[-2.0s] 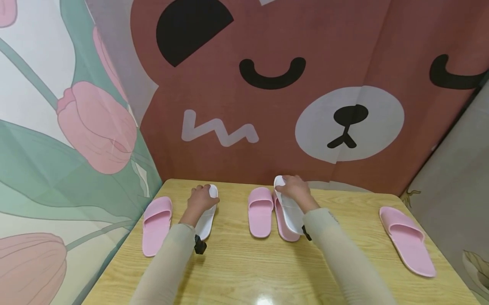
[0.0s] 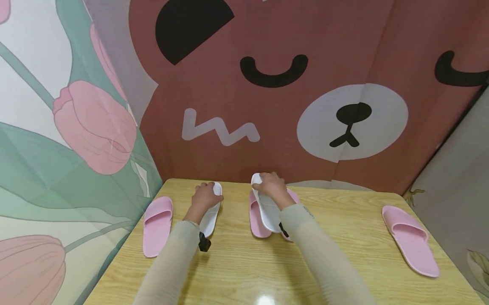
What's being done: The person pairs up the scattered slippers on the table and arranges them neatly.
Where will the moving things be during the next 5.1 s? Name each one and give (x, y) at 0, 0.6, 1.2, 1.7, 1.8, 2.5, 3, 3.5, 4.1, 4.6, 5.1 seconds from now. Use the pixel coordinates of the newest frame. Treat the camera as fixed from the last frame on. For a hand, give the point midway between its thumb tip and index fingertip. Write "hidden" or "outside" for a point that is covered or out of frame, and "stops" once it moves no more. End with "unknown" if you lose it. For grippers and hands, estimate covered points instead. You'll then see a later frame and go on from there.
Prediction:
white slipper: (267, 204) (261, 204) (256, 205) (250, 206) (250, 206) (241, 209) (240, 210) (238, 211) (236, 212) (233, 213) (232, 214)
right hand: (258, 180) (251, 181) (246, 182) (241, 182) (240, 182) (233, 186) (233, 187) (231, 188) (230, 189) (227, 190) (226, 192)

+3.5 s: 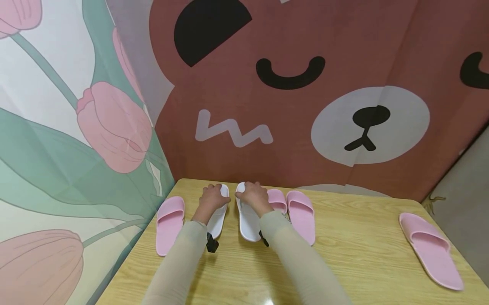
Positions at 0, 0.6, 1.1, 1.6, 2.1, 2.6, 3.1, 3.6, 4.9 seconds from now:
white slipper: (249, 213) (247, 214) (245, 215) (244, 216) (242, 216) (242, 216) (240, 217) stops
right hand: (242, 190) (242, 190) (239, 192) (238, 193) (237, 194) (237, 194) (236, 196) (236, 201) (236, 203)

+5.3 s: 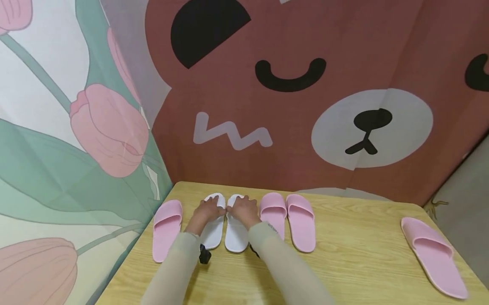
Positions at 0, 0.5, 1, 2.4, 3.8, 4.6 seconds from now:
left hand: (222, 203) (221, 202) (220, 200) (197, 208) (183, 217) (179, 214)
right hand: (235, 206) (236, 202) (244, 199) (279, 192) (321, 197) (348, 202)

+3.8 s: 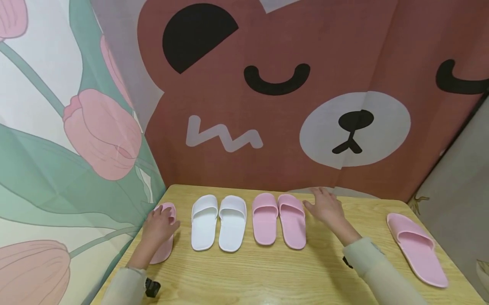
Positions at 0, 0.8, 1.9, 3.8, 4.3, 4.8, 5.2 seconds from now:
right hand: (309, 195) (335, 199) (373, 207) unknown

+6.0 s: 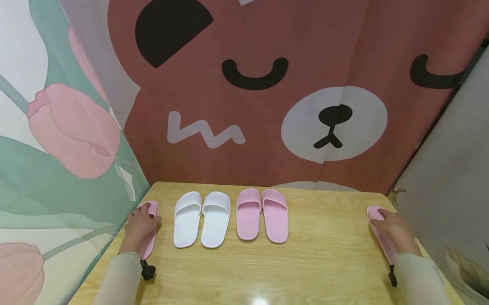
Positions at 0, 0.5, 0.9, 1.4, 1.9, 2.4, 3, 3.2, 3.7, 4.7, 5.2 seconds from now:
pink slipper: (144, 230) (144, 230) (144, 228) (145, 224) (149, 223) (152, 222) (161, 220) (164, 219) (171, 219) (184, 218) (191, 217)
pink slipper: (385, 237) (385, 237) (383, 233) (380, 230) (377, 228) (374, 226) (371, 226) (370, 226) (367, 226) (362, 224) (360, 225)
left hand: (155, 212) (154, 212) (154, 208) (156, 205) (160, 203) (162, 201) (170, 198) (173, 197) (180, 197) (193, 196) (200, 194)
right hand: (379, 214) (380, 212) (379, 208) (376, 205) (372, 204) (368, 202) (364, 202) (363, 202) (360, 201) (355, 201) (353, 201)

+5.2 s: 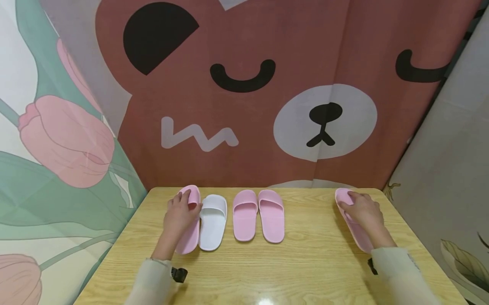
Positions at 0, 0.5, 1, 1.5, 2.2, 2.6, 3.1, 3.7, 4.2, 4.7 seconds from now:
pink slipper: (187, 220) (193, 218) (198, 217) (205, 217) (214, 218) (220, 218) (227, 217) (235, 216) (243, 214) (249, 214)
pink slipper: (355, 221) (353, 219) (351, 218) (350, 218) (346, 218) (343, 218) (342, 218) stops
left hand: (196, 198) (202, 196) (208, 195) (214, 195) (224, 196) (229, 196) (237, 196) (247, 195) (252, 194) (260, 194)
right hand: (347, 198) (345, 197) (344, 196) (342, 195) (339, 196) (335, 196) (334, 196) stops

